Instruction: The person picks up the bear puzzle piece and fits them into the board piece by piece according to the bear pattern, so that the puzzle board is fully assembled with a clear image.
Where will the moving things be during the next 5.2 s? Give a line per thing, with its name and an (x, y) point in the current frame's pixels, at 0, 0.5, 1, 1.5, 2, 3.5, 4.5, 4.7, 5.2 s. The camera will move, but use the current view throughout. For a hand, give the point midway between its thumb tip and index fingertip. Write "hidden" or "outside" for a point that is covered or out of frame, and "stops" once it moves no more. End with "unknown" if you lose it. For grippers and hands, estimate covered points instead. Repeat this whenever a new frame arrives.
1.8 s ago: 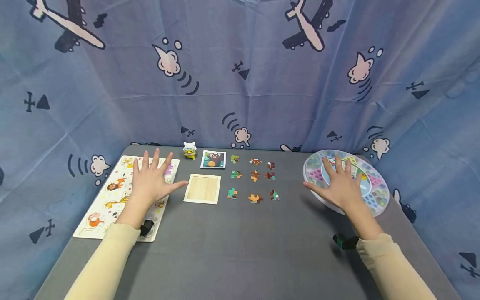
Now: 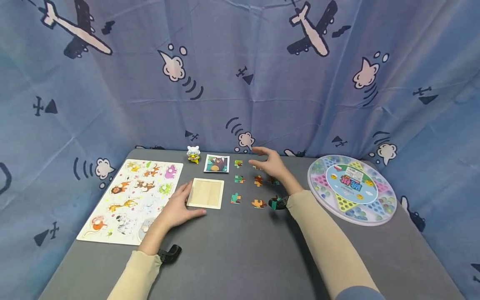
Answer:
lime green corner puzzle piece: (239, 163) (239, 163) (239, 163) (238, 162) (238, 163) (212, 174) (199, 183) stops
right hand: (259, 155) (255, 156) (249, 160) (247, 163) (247, 162) (222, 175) (209, 182) stops

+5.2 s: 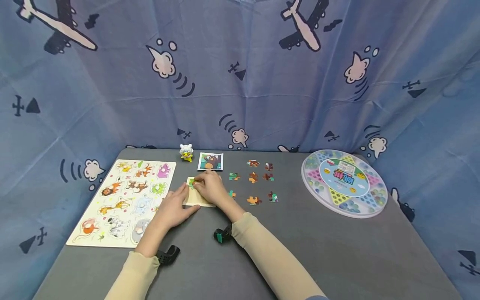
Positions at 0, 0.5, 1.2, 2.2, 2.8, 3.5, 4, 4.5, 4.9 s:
bear head puzzle piece: (253, 163) (253, 163) (253, 163) (253, 163) (253, 163) (253, 163) (254, 163) (250, 160) (241, 163)
right hand: (202, 181) (203, 181) (233, 166) (265, 162) (263, 162) (262, 162) (263, 162) (260, 160) (251, 164)

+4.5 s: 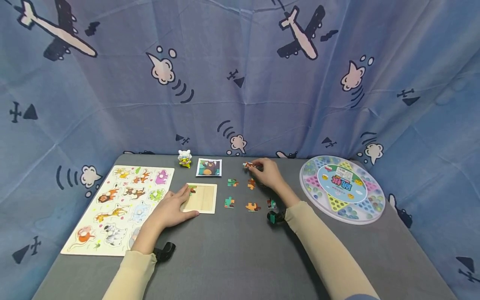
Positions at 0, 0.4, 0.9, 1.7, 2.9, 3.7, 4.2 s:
bear head puzzle piece: (249, 165) (239, 168) (228, 172) (205, 184) (202, 188) stops
right hand: (258, 166) (249, 169) (236, 173) (214, 184) stops

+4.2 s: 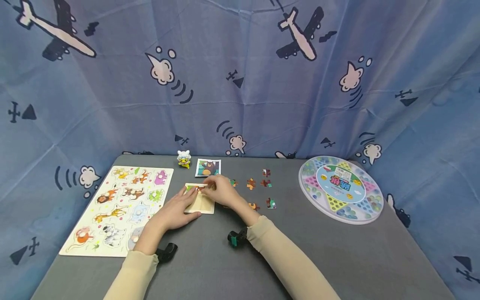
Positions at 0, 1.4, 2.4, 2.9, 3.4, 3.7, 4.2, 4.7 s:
dark brown and white corner puzzle piece: (266, 172) (266, 172) (267, 172) (267, 172) (267, 172) (266, 171) (251, 173) (221, 179)
right hand: (211, 187) (274, 167) (276, 172) (276, 172) (276, 172) (275, 171) (260, 173) (230, 180)

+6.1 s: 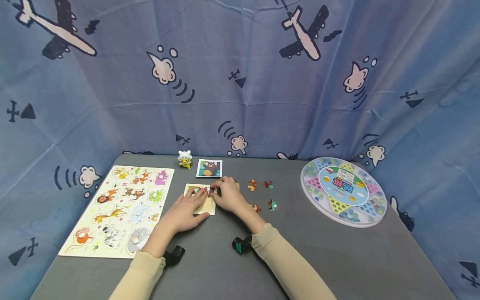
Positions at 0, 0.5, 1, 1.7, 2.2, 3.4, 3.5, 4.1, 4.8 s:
teal and green edge puzzle piece: hidden hidden hidden (233, 183) (233, 183) (226, 183) (221, 184) (194, 196) (192, 196)
left hand: (216, 202) (211, 201) (202, 200) (202, 200) (202, 200) (201, 200) (201, 199) (201, 199) (198, 203)
right hand: (218, 190) (218, 190) (235, 182) (244, 184) (243, 183) (236, 183) (231, 185) (205, 197) (200, 198)

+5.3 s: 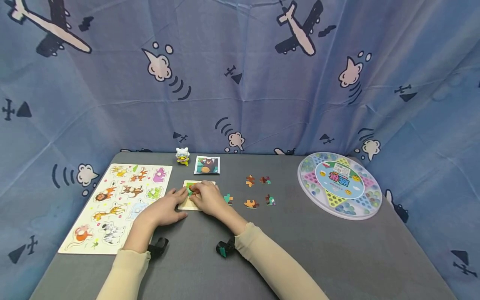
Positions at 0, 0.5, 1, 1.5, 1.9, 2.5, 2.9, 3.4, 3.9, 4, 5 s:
right hand: (199, 194) (199, 193) (199, 193) (199, 193) (202, 191) (238, 179) (258, 175) (261, 181) stops

